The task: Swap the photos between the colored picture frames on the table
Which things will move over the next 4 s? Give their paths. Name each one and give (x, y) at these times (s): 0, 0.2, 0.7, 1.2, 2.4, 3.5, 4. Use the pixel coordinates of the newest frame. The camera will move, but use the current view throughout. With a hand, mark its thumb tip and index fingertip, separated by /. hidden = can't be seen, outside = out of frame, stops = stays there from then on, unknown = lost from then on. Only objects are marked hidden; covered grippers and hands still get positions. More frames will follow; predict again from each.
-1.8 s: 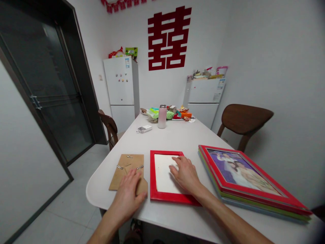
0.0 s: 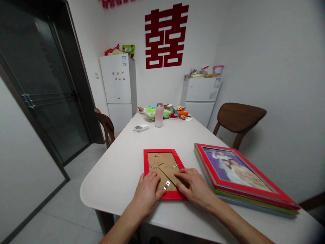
red picture frame (couple with red dress): (164, 173) (165, 173) (165, 173) (163, 173) (163, 176) (164, 162) (215, 153)
brown backing board with stand: (164, 171) (165, 172) (165, 172) (163, 171) (162, 175) (164, 160) hidden
left hand: (164, 190)/(163, 180) (169, 201)/(163, 185) (165, 202)/(160, 191) (162, 202)/(158, 192) (161, 206)/(157, 192) (160, 185)/(153, 186) (204, 156)/(188, 143)
right hand: (179, 181)/(174, 174) (179, 168)/(175, 166) (177, 166)/(175, 168) (164, 192)/(159, 192) (158, 156)/(158, 158) (185, 155)/(178, 154) (227, 151)/(218, 144)

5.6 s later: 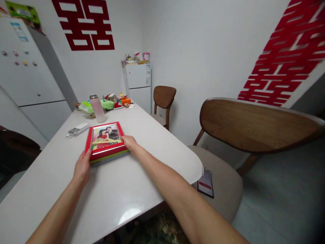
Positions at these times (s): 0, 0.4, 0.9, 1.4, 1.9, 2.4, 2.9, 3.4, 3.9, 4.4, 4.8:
red picture frame (couple with red dress): (106, 138) (104, 138) (104, 138) (104, 138) (103, 139) (110, 150) (138, 190) (121, 189) (116, 178) (119, 177) (117, 179)
brown backing board with stand: hidden hidden hidden hidden hidden hidden (140, 191) (124, 187) (118, 176) stops
wedding photo of couple with red dress: (106, 136) (104, 135) (104, 135) (104, 135) (103, 138) (111, 148) hidden hidden hidden hidden hidden
red picture frame with purple photo: (109, 153) (104, 135) stops
green picture frame: (110, 157) (105, 153) stops
blue picture frame: (111, 160) (106, 155) stops
left hand: (92, 148)/(93, 146) (80, 160)/(75, 158) (93, 145)/(80, 122) (63, 135)/(84, 147) (89, 157)/(97, 167) (102, 167)/(102, 160) (147, 238)/(155, 207) (143, 215)/(148, 193) (142, 197)/(141, 181) (119, 213)/(106, 186) (117, 220)/(107, 205)
right hand: (120, 136)/(121, 136) (130, 135)/(131, 131) (97, 143)/(102, 113) (103, 126)/(101, 144) (104, 155)/(102, 148) (105, 177)/(105, 154) (159, 175)/(148, 161) (141, 175)/(135, 165) (135, 166)/(133, 160) (133, 167)/(130, 160) (130, 165)/(129, 162)

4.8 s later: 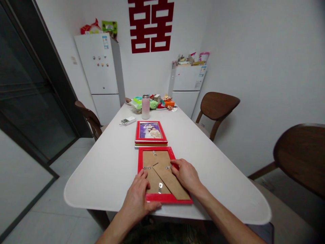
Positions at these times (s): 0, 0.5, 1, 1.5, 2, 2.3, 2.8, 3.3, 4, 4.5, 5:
brown backing board with stand: (160, 171) (158, 173) (156, 171) (157, 170) (155, 172) (156, 173) (158, 172) (141, 172) (119, 174) (114, 175) (114, 175)
wedding photo of couple with red dress: hidden hidden hidden hidden hidden hidden hidden (162, 160) (162, 160) (165, 170) (142, 163)
left hand: (158, 206)/(152, 190) (158, 207)/(150, 194) (159, 207)/(151, 193) (158, 208)/(151, 193) (157, 208)/(150, 193) (157, 209)/(150, 194) (158, 201)/(151, 185) (134, 169)/(134, 167) (109, 172)/(104, 164) (168, 190)/(161, 167) (137, 172)/(135, 157)
right hand: (174, 166)/(171, 163) (170, 178)/(165, 173) (157, 186)/(154, 186) (145, 165)/(146, 168) (155, 154)/(155, 155) (154, 155)/(153, 152) (161, 176)/(160, 168) (156, 169)/(155, 161) (176, 166)/(175, 159) (177, 165)/(180, 151) (180, 164)/(179, 155)

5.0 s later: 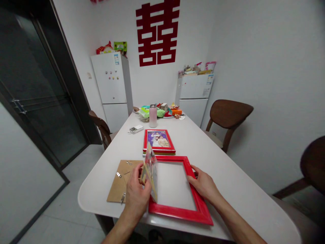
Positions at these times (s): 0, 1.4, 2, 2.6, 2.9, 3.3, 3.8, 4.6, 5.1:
brown backing board with stand: (125, 180) (125, 180) (125, 180) (125, 180) (125, 180) (125, 180) (127, 182) (144, 173) (172, 180)
wedding photo of couple with red dress: (151, 171) (154, 180) (148, 170) (177, 179) (175, 180) (174, 182) (171, 179) (175, 172) hidden
left hand: (147, 180)/(145, 165) (152, 202)/(156, 181) (148, 189)/(155, 171) (155, 181)/(154, 169) (164, 200)/(164, 183) (166, 201)/(166, 187) (131, 204)/(128, 183) (144, 194)/(141, 176) (171, 205)/(164, 185)
right hand: (189, 174)/(188, 165) (165, 179)/(163, 168) (157, 161)/(153, 161) (185, 170)/(180, 160) (184, 170)/(178, 165) (181, 172)/(183, 170) (159, 182)/(159, 173) (162, 191)/(155, 175) (188, 201)/(181, 187)

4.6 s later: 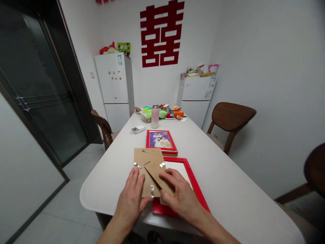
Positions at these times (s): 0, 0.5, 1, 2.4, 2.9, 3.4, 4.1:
brown backing board with stand: (150, 172) (177, 181) (178, 182) (177, 180) (179, 181) (185, 181) (178, 181)
left hand: (147, 194)/(145, 176) (174, 206)/(167, 186) (180, 215)/(173, 192) (182, 222)/(172, 193) (181, 220)/(172, 194) (176, 212)/(172, 192) (180, 219)/(172, 197)
right hand: (166, 191)/(159, 176) (191, 202)/(184, 188) (189, 190)/(184, 183) (186, 203)/(175, 204) (182, 211)/(176, 208) (165, 177)/(165, 178) (168, 166)/(166, 168)

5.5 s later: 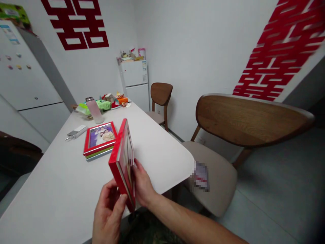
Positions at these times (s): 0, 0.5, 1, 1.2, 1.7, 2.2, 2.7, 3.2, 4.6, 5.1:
red picture frame (couple with red dress): (124, 163) (149, 150) (150, 148) (147, 149) (151, 150) stops
wedding photo of couple with red dress: (128, 163) (149, 149) (150, 147) (147, 149) (151, 149) stops
red picture frame with purple photo: (101, 136) (101, 136) (101, 136) (101, 136) (100, 145) (108, 169) (115, 189) (114, 189) (110, 192) (112, 192)
left hand: (123, 193)/(120, 181) (140, 168)/(133, 158) (143, 170)/(140, 160) (128, 166)/(125, 159) (93, 162)/(96, 162) (97, 205)/(93, 184) (123, 226)/(126, 201) (123, 228)/(123, 201) (105, 220)/(101, 207) (106, 219)/(100, 212)
right hand: (133, 164)/(130, 157) (159, 141)/(157, 137) (160, 140)/(159, 138) (143, 139)/(143, 135) (105, 161)/(102, 157) (103, 166)/(104, 152) (123, 179)/(120, 168) (126, 177)/(122, 173) (92, 193)/(93, 195) (103, 169)/(106, 169)

